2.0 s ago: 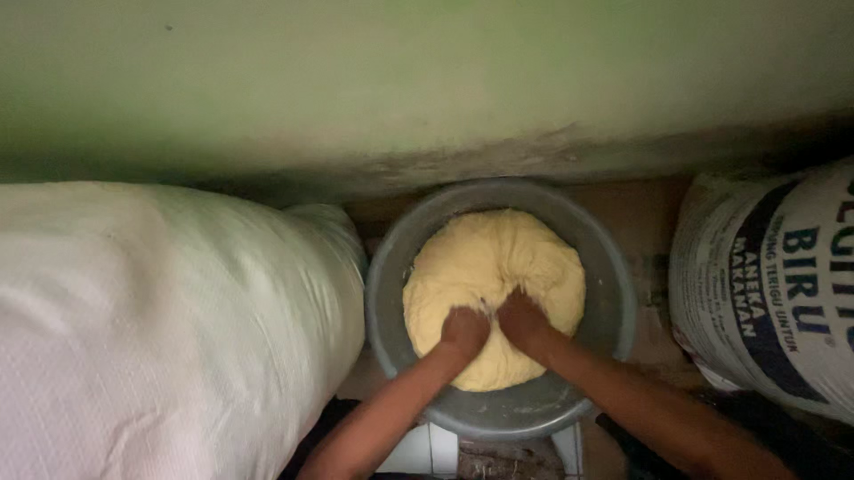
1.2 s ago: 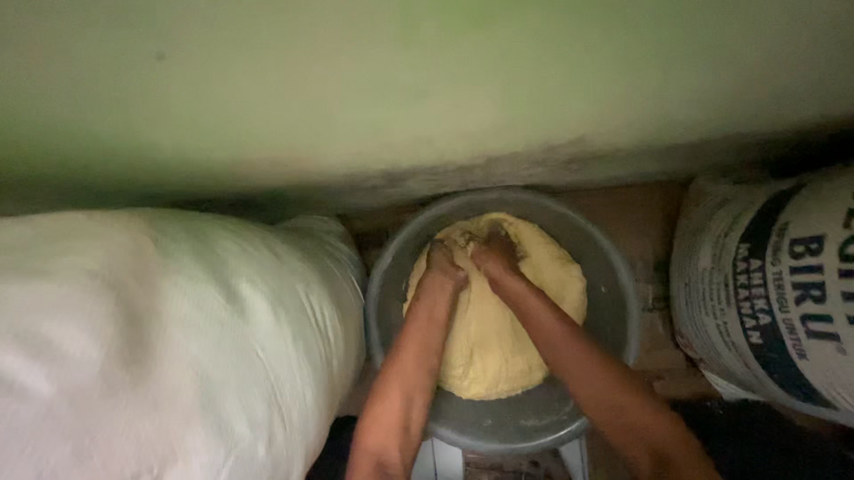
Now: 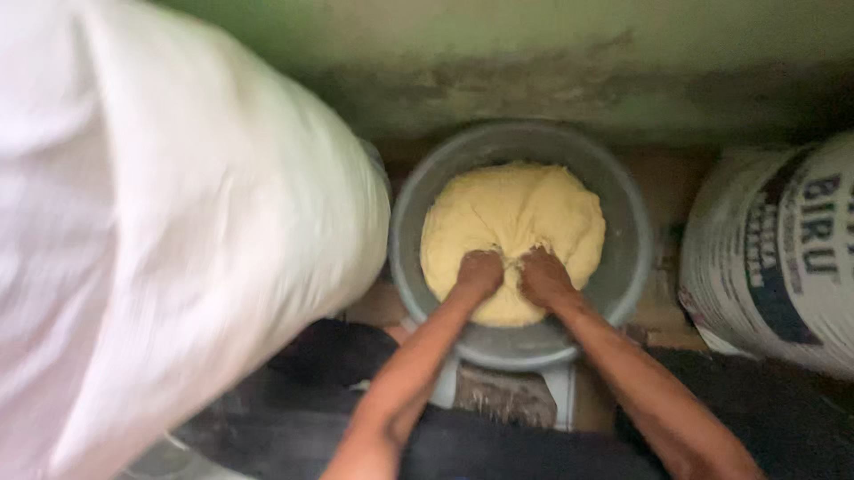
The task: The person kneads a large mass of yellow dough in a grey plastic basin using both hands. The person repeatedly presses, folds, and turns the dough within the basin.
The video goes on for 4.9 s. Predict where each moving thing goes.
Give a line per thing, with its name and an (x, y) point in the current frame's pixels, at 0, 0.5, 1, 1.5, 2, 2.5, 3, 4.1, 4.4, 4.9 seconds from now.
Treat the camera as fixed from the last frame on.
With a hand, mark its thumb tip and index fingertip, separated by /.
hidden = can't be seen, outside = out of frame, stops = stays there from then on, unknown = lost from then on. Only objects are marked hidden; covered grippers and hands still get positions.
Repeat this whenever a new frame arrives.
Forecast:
left hand: (496, 265)/(493, 265) (446, 249)/(457, 246) (465, 254)/(473, 260) (503, 295)/(500, 297) (483, 289)/(481, 285) (470, 190)/(475, 193) (472, 195)/(477, 199) (495, 308)/(492, 306) (496, 250)/(495, 253) (509, 249)/(502, 240)
right hand: (525, 277)/(524, 265) (450, 230)/(456, 228) (467, 237)/(478, 238) (533, 279)/(533, 271) (525, 287)/(525, 272) (465, 171)/(494, 167) (472, 183)/(488, 182) (532, 290)/(529, 284) (522, 254)/(525, 241) (560, 247)/(575, 244)

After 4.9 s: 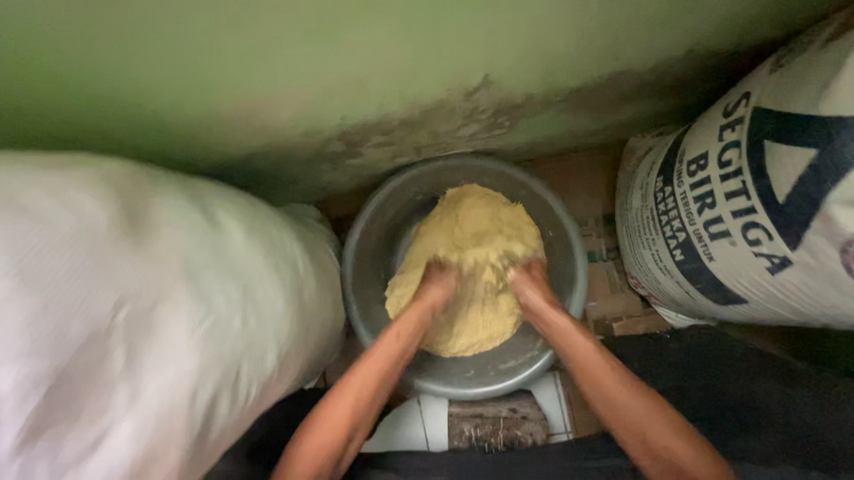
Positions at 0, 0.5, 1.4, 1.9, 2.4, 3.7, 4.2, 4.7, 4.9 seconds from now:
large mass of yellow dough: (468, 269) (456, 268) (461, 264) (457, 270) (451, 278) (454, 273) (455, 274) (470, 274) (463, 262)
left hand: (460, 274)/(453, 267) (455, 206)/(448, 204) (445, 292)/(444, 292) (416, 240)/(421, 245) (426, 245)/(424, 251) (407, 285)/(417, 287) (413, 251)/(420, 257) (474, 351)/(471, 350) (463, 295)/(463, 296)
right hand: (503, 262)/(517, 254) (473, 231)/(477, 221) (471, 302)/(475, 290) (455, 231)/(464, 226) (462, 252)/(463, 252) (442, 285)/(443, 280) (415, 240)/(419, 234) (505, 320)/(496, 311) (482, 277)/(477, 265)

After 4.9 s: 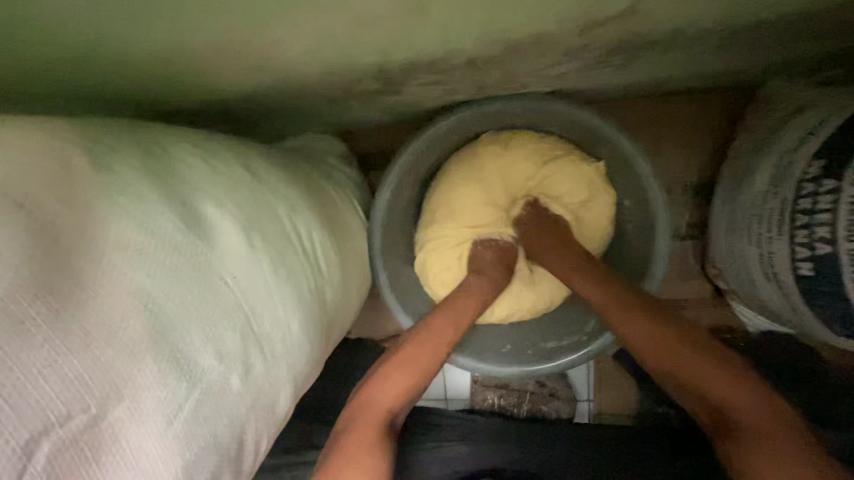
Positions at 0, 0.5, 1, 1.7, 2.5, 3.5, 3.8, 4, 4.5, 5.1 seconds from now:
large mass of yellow dough: (511, 221) (512, 244) (506, 230) (515, 240) (510, 245) (514, 245) (510, 221) (506, 227) (508, 243) (517, 254)
left hand: (505, 257)/(504, 257) (478, 294)/(481, 283) (464, 171)/(469, 174) (498, 294)/(499, 292) (462, 233)/(471, 227) (495, 313)/(493, 312) (498, 224)/(497, 226) (482, 268)/(482, 267) (494, 312)/(501, 311) (489, 287)/(497, 279)
right hand: (532, 245)/(528, 230) (537, 294)/(540, 288) (472, 154)/(485, 161) (535, 285)/(531, 273) (526, 251)/(535, 232) (537, 312)/(535, 302) (520, 242)/(520, 223) (525, 284)/(528, 269) (531, 183)/(531, 174) (550, 264)/(542, 249)

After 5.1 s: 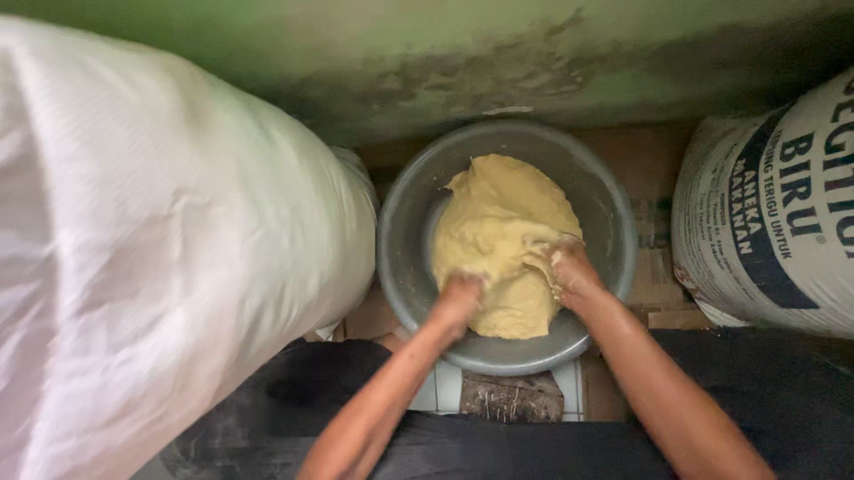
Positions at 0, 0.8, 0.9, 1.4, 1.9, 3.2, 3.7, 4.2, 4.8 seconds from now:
large mass of yellow dough: (506, 244) (499, 241) (499, 240) (493, 225) (492, 240) (499, 227) (501, 240) (498, 232) (495, 245)
left hand: (481, 277)/(488, 273) (475, 268)/(458, 263) (471, 313)/(462, 307) (491, 252)/(485, 252) (454, 281)/(452, 275) (496, 230)/(491, 231) (472, 273)/(469, 263) (484, 174)/(477, 174) (475, 319)/(471, 312)
right hand: (534, 247)/(527, 237) (532, 270)/(524, 256) (541, 306)/(537, 292) (501, 250)/(498, 229) (497, 276)/(493, 257) (521, 242)/(517, 211) (524, 282)/(520, 271) (495, 176)/(497, 174) (516, 312)/(520, 304)

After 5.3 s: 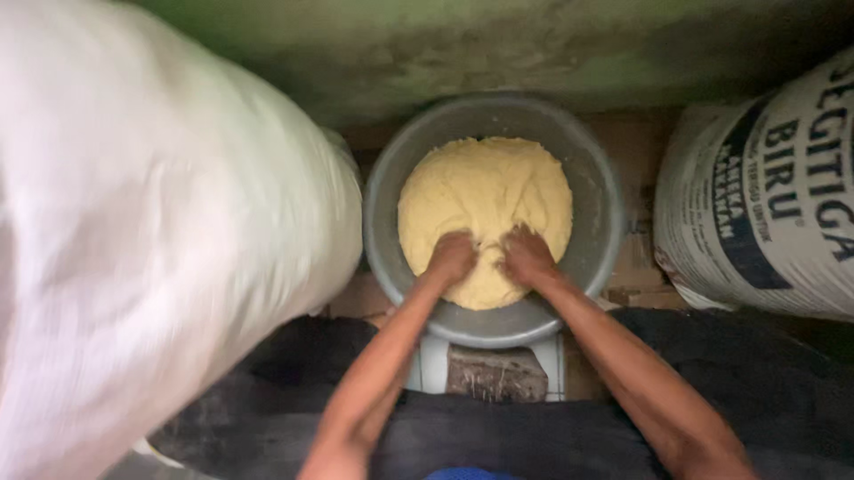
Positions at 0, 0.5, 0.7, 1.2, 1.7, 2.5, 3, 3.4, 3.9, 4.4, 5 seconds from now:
large mass of yellow dough: (484, 217) (485, 227) (483, 223) (494, 229) (487, 212) (483, 219) (490, 227) (486, 217) (487, 223) (484, 225) (478, 234)
left hand: (472, 258)/(467, 256) (438, 194)/(429, 196) (446, 182)/(438, 184) (476, 319)/(472, 302) (475, 219)/(476, 219) (445, 180)/(450, 184) (470, 297)/(466, 295) (483, 237)/(479, 238) (466, 276)/(461, 274) (476, 155)/(470, 157) (447, 307)/(444, 303)
right hand: (502, 269)/(509, 252) (451, 186)/(469, 176) (446, 165)/(457, 158) (529, 308)/(531, 291) (500, 234)/(499, 224) (446, 160)/(446, 156) (528, 297)/(529, 287) (507, 236)/(507, 230) (516, 278)/(510, 269) (500, 153)/(507, 150) (507, 319)/(504, 310)

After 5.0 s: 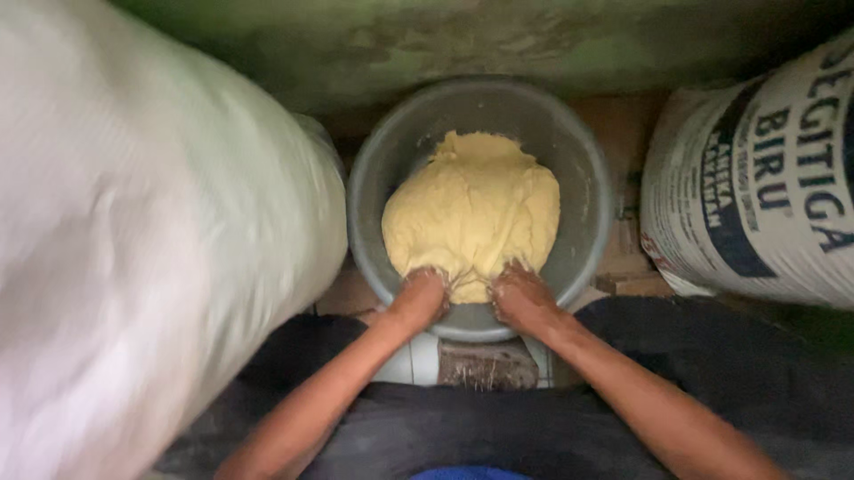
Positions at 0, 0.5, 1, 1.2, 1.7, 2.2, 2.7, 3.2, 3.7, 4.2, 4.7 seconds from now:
large mass of yellow dough: (471, 216) (473, 203) (467, 212) (468, 203) (474, 214) (471, 197) (474, 214) (467, 205) (476, 218) (469, 212) (468, 214)
left hand: (441, 291)/(438, 287) (459, 221)/(456, 223) (428, 195)/(427, 196) (438, 157)/(438, 160) (450, 265)/(445, 265) (469, 214)/(467, 216) (444, 242)/(444, 236) (442, 149)/(438, 150) (457, 300)/(453, 292) (463, 229)/(462, 231) (430, 187)/(433, 188)
right hand: (503, 302)/(499, 292) (483, 235)/(488, 220) (473, 187)/(473, 181) (446, 142)/(452, 139) (519, 267)/(513, 261) (496, 221)/(495, 202) (510, 244)/(505, 238) (451, 129)/(461, 125) (518, 289)/(512, 276) (486, 221)/(486, 206) (470, 190)/(482, 182)

